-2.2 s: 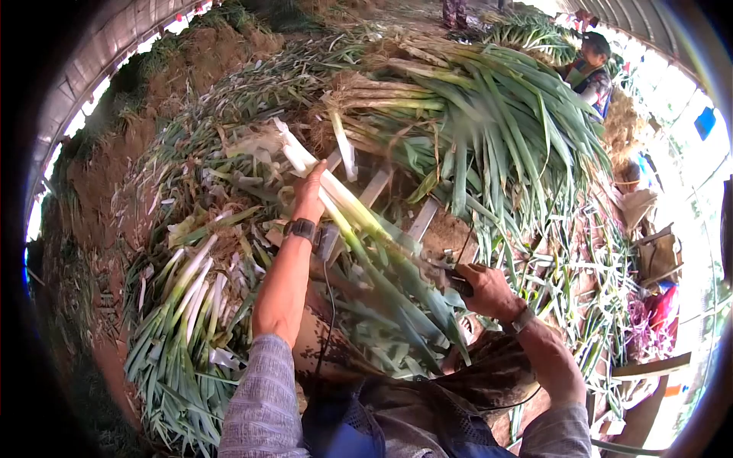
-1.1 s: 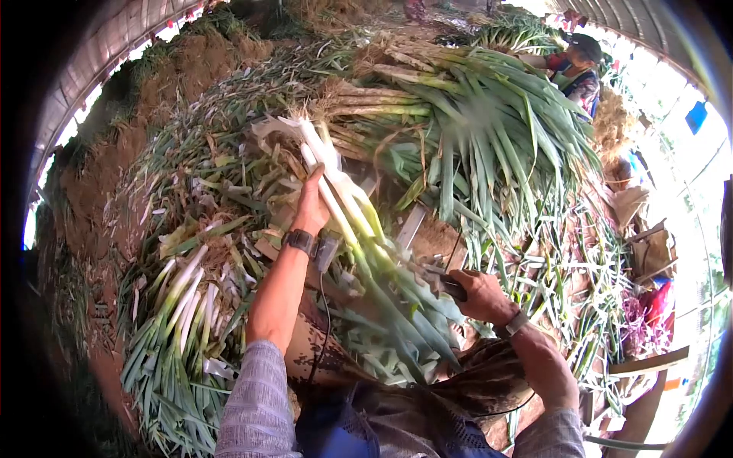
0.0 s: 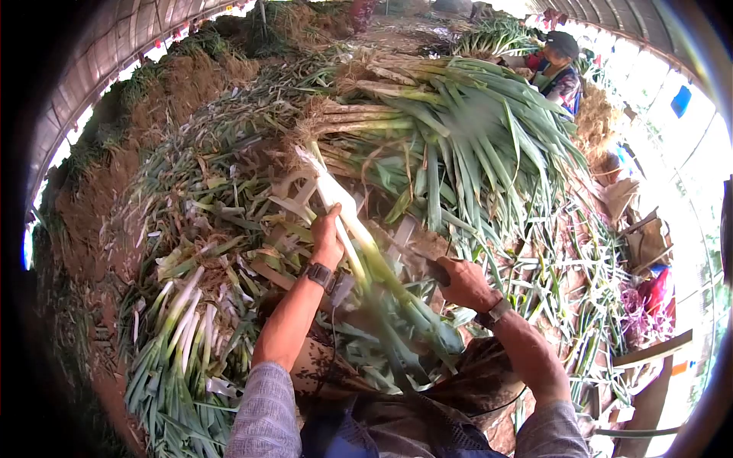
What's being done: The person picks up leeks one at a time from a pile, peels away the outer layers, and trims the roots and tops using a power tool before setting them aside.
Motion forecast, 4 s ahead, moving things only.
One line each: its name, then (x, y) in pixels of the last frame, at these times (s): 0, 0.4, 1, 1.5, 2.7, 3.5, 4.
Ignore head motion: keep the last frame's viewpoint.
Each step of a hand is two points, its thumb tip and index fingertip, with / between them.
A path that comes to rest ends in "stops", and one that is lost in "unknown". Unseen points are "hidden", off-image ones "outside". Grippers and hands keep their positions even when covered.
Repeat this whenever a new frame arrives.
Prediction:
handheld air peeling gun with long nozzle: (426, 261) (421, 252) (417, 241) (427, 250) (433, 263) (441, 281) (438, 294)
pair of white-stemmed leeks: (370, 263) (375, 268) (386, 274) (388, 279) (374, 285) (351, 282) (59, 220)
left hand: (338, 201)/(339, 201) (345, 202)/(353, 199) (372, 214)/(372, 212) (376, 226)/(371, 223) (329, 192)/(341, 205) (305, 153)/(311, 161) unknown
right hand: (441, 277)/(439, 266) (434, 270)/(430, 255) (429, 255)/(423, 236) (438, 261)/(433, 248) (449, 277)/(443, 262) (461, 295)/(456, 275) (453, 300)/(447, 289)

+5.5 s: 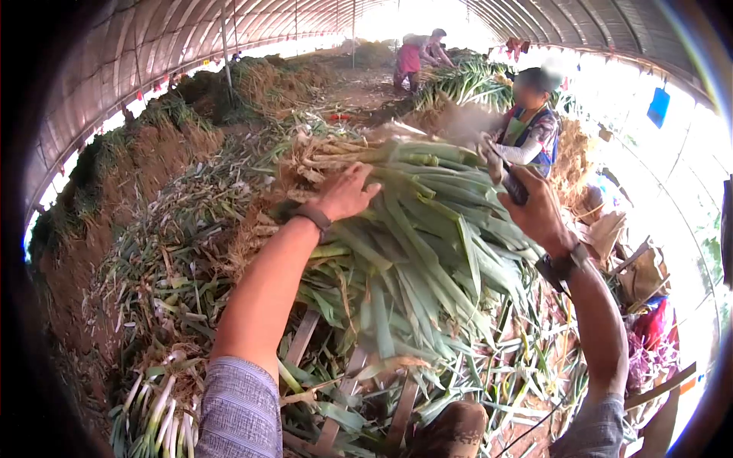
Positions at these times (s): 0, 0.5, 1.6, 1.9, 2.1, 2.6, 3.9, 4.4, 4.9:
handheld air peeling gun with long nozzle: (499, 169) (473, 240) (466, 346) (489, 335) (475, 338) (500, 315) (459, 229) (524, 221) (513, 260)
bunch of unpeeled leeks: (395, 195) (409, 207) (383, 314) (383, 314) (388, 335) (375, 327) stops
bunch of unpeeled leeks: hidden hidden hidden hidden hidden (391, 181) (392, 181) (402, 189) (382, 234)
left hand: (376, 183)/(364, 162) (394, 142)/(384, 136) (374, 253)/(352, 242) (384, 213)/(362, 207) (391, 281)/(362, 263) (351, 224)/(356, 186) (370, 173)/(367, 162) (388, 168)/(375, 165) (376, 232)/(365, 225)
right hand: (504, 191)/(510, 166) (479, 262)/(483, 259) (482, 363)/(485, 346) (496, 352)/(498, 340) (486, 356)/(488, 341) (505, 339)/(503, 330) (482, 250)/(483, 230) (523, 232)/(526, 227) (503, 281)/(504, 259)

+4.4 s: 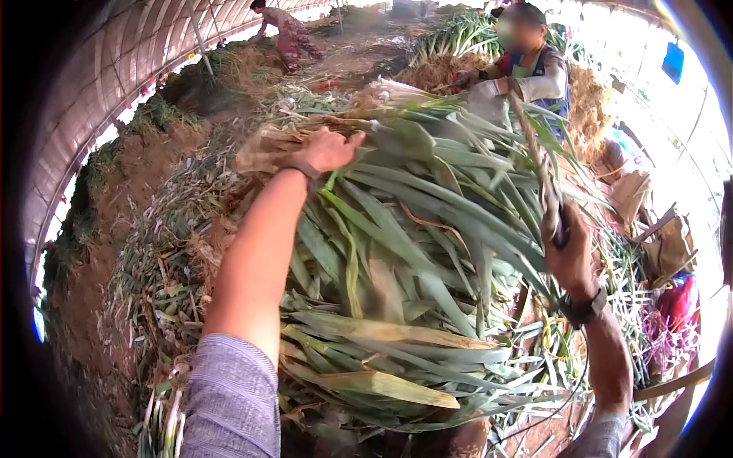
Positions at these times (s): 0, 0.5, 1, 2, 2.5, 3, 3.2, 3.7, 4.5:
handheld air peeling gun with long nozzle: (550, 200) (536, 270) (469, 303) (342, 328) (391, 415) outside outside outside outside
bunch of unpeeled leeks: (366, 361) (366, 361) (366, 361) (339, 369) (329, 399) (328, 385) (328, 385) (328, 385) hidden
bunch of unpeeled leeks: (384, 160) (352, 230) (342, 243) (299, 239) stops
single leek: hidden hidden hidden hidden hidden hidden (306, 411) (309, 392) (207, 436)
left hand: (360, 137)/(346, 135) (339, 232)/(329, 220) (314, 225)/(300, 211) (301, 340)/(291, 323) (309, 407)/(301, 382) (251, 406)/(246, 394) (250, 387)/(258, 376) (264, 383)/(273, 372) (205, 440)/(200, 423)
right hand: (549, 218)/(553, 209) (520, 302)/(522, 268) (484, 336)/(486, 321) (383, 342)/(370, 321) (406, 437)/(406, 413) outside outside outside outside

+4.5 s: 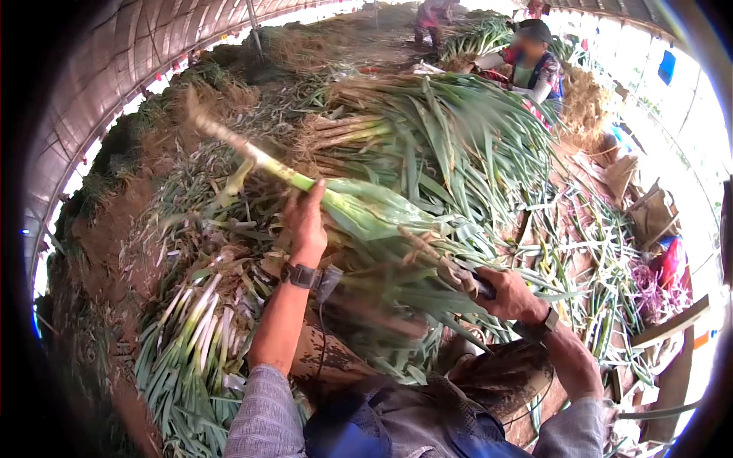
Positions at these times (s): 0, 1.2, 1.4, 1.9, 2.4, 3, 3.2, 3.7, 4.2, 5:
handheld air peeling gun with long nozzle: (456, 275) (420, 235) (405, 249) (457, 193) (451, 250) (445, 278) (444, 287) (434, 282) (427, 280) (427, 278)
single leek: hidden (334, 279) (334, 279) (334, 279) (378, 257) (366, 248) (345, 249) (347, 252) (352, 251) (348, 262)
left hand: (320, 180)/(316, 176) (428, 235)/(426, 237) (400, 237)/(402, 238) (346, 280)/(348, 279) (349, 249)/(356, 249) (365, 246)/(373, 246) (328, 230)/(334, 230) (344, 241)/(348, 240) (353, 246)/(357, 244) (359, 258)/(360, 269)
right hand: (474, 291)/(478, 277) (435, 264)/(440, 247) (417, 277)/(419, 241) (465, 211)/(468, 199) (470, 262)/(467, 245) (465, 284)/(464, 274) (458, 292)/(458, 283) (454, 286)/(455, 278) (446, 285)/(446, 278) (446, 280)/(447, 272)

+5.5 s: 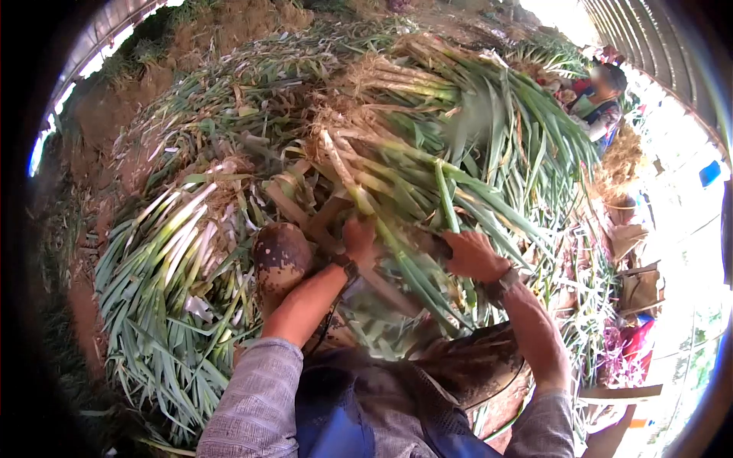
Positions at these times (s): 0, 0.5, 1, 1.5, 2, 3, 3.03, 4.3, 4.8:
handheld air peeling gun with long nozzle: (426, 242) (436, 245) (438, 249) (438, 262) (435, 254) (446, 213) (443, 216) (437, 193) (434, 200)
single leek: (378, 226) (368, 214) (391, 228) (392, 233) (386, 235) (402, 203) (403, 202) (391, 217) (395, 215)
left hand: (373, 213)/(372, 220) (362, 196)/(358, 203) (392, 229)/(397, 235) (373, 223)/(386, 229) (349, 199)/(341, 197) (386, 147)/(393, 148) (388, 147)/(394, 148) (358, 124)/(374, 141) (372, 138)/(385, 142)
right hand: (447, 255)/(446, 241) (451, 258)/(450, 239) (459, 259)/(458, 247) (457, 271)/(451, 261) (452, 271)/(449, 266) (459, 233)/(465, 217) (458, 234)/(463, 216) (450, 219)/(452, 201) (449, 219)/(450, 202)

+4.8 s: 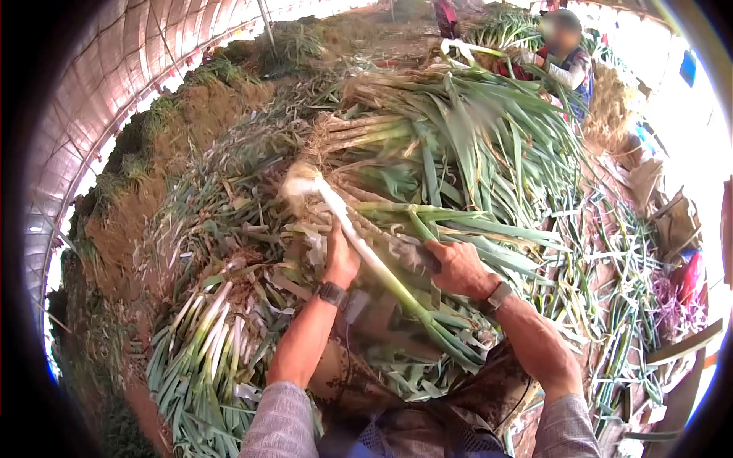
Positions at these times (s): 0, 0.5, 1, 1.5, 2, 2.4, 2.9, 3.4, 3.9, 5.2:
handheld air peeling gun with long nozzle: (410, 253) (416, 249) (407, 250) (440, 273) (438, 278) (426, 275) (443, 264) (469, 268) (467, 282) (432, 297)
single leek: (384, 275) (388, 274) (382, 273) (343, 292) (154, 259) hidden hidden hidden hidden hidden
single leek: hidden hidden hidden hidden hidden (355, 252) (370, 248) (370, 247) (206, 163) hidden
single leek: hidden hidden hidden hidden hidden hidden hidden hidden (348, 245) (369, 275)
left hand: (336, 211)/(351, 210) (349, 220)/(354, 218) (346, 225)/(352, 225) (313, 249)/(320, 254) (128, 198)/(128, 200) (269, 257)/(278, 259) (350, 236)/(353, 238) (357, 240)/(354, 229) (189, 111)/(173, 114) (370, 272)/(377, 271)
right hand: (430, 266)/(427, 248) (432, 261)/(434, 249) (423, 259)/(419, 240) (461, 278)/(458, 268) (466, 287)/(459, 274) (450, 281)/(446, 271) (466, 277)/(463, 264) (481, 281)/(481, 267) (480, 282)/(475, 268) (455, 306)/(452, 291)

